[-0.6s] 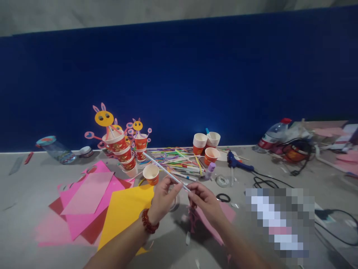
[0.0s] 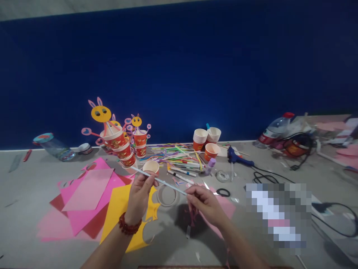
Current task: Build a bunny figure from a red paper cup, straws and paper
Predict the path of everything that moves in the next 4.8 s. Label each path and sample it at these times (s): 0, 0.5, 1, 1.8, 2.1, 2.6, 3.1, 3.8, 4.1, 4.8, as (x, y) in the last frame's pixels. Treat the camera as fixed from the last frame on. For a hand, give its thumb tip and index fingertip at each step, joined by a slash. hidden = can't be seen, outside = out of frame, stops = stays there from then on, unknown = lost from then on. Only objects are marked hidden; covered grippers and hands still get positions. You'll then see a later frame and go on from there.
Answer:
pale blue straw: (161, 181) (163, 184) (161, 220) (169, 208) (173, 210) (172, 210) (161, 195) (169, 208) stops
left hand: (152, 175)/(154, 176) (143, 174)/(144, 175) (157, 201)/(159, 201) (173, 185)/(174, 191) (176, 189)/(179, 195) (175, 187)/(177, 194) (161, 176)/(158, 188) (174, 189)/(170, 203) stops
right hand: (187, 195)/(185, 197) (191, 197)/(187, 197) (189, 201)/(184, 205) (180, 165)/(177, 166) (164, 151)/(165, 147) (174, 141)/(174, 143) (185, 142)/(185, 142) (172, 144)/(171, 139) (163, 154)/(163, 150) (162, 153)/(163, 149)

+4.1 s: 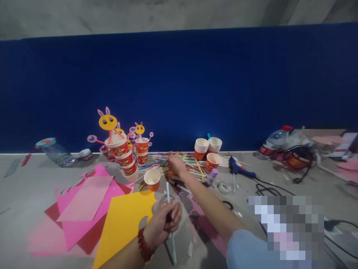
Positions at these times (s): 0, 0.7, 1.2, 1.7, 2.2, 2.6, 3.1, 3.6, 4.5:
pale blue straw: (171, 220) (172, 222) (171, 221) (170, 219) (168, 214) (171, 217) stops
green straws: hidden hidden (174, 145) (177, 183) (174, 200) (176, 204) (174, 197) (175, 200) (178, 201)
left hand: (177, 201)/(173, 216) (178, 201)/(174, 217) (175, 197)/(173, 211) (173, 193)/(178, 200) (177, 199)/(176, 202) (181, 202)/(178, 204) (182, 203)/(178, 206) (182, 206)/(179, 209) (183, 207)/(181, 210)
right hand: (165, 163)/(165, 158) (164, 162)/(164, 157) (174, 142)/(174, 142) (181, 192)/(175, 190) (187, 213)/(181, 209) (180, 217)/(187, 219) (182, 214)/(187, 220) (182, 214)/(186, 215) (182, 213)/(187, 213)

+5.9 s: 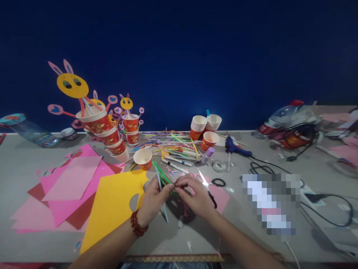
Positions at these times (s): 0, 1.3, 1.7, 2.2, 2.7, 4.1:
left hand: (172, 183)/(170, 184) (171, 180)/(165, 186) (173, 181)/(169, 186) (175, 183)/(171, 188) (174, 184)/(174, 184) (168, 180)/(169, 176)

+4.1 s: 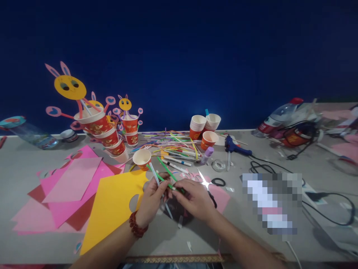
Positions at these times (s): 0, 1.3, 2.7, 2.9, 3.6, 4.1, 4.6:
green straws: (168, 176) (172, 184) (171, 181) (171, 180) (173, 181) (174, 178) (176, 179)
left hand: (168, 180)/(169, 176) (172, 188)/(171, 191) (171, 185)/(170, 189) (173, 187)/(171, 188) (172, 187)/(169, 188) (173, 187)/(170, 189) (175, 189)/(172, 189)

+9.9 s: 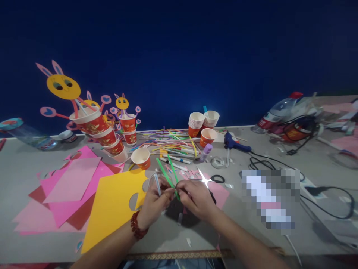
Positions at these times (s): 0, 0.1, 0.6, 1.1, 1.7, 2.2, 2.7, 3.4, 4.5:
green straws: (171, 178) (172, 178) (172, 177) (172, 182) (175, 176) (174, 178) (174, 175) (181, 170) (179, 175)
right hand: (180, 190)/(176, 193) (180, 190)/(176, 193) (179, 192)/(176, 194) (180, 192)/(178, 199) (181, 190)/(179, 194) (181, 189)/(179, 192) (179, 189)/(177, 191) (180, 188)/(177, 186) (185, 191)/(183, 196)

